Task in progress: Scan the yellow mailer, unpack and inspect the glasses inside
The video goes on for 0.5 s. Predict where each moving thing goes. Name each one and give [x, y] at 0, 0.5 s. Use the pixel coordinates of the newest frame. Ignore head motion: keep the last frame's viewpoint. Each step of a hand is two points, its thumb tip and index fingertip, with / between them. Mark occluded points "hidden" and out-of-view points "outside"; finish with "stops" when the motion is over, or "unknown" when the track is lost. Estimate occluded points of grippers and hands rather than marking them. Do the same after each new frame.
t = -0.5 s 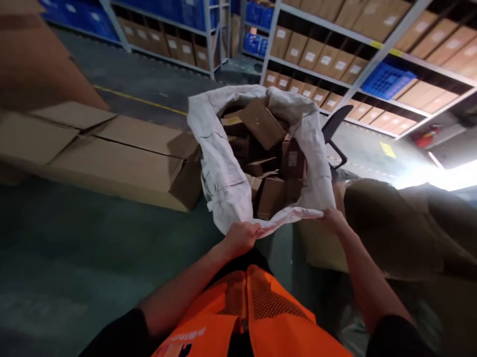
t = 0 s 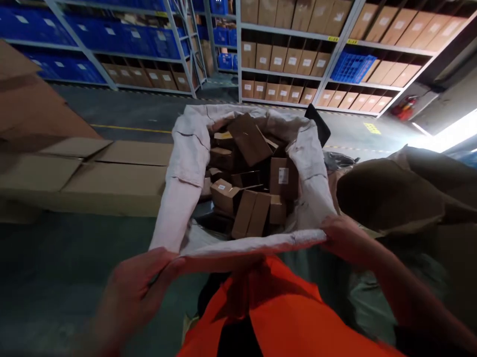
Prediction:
large white sack of cardboard boxes: [246, 183] [209, 226]
left hand: [181, 263]/[181, 274] [122, 349]/outside
right hand: [318, 246]/[321, 251] [299, 312]/[296, 315]

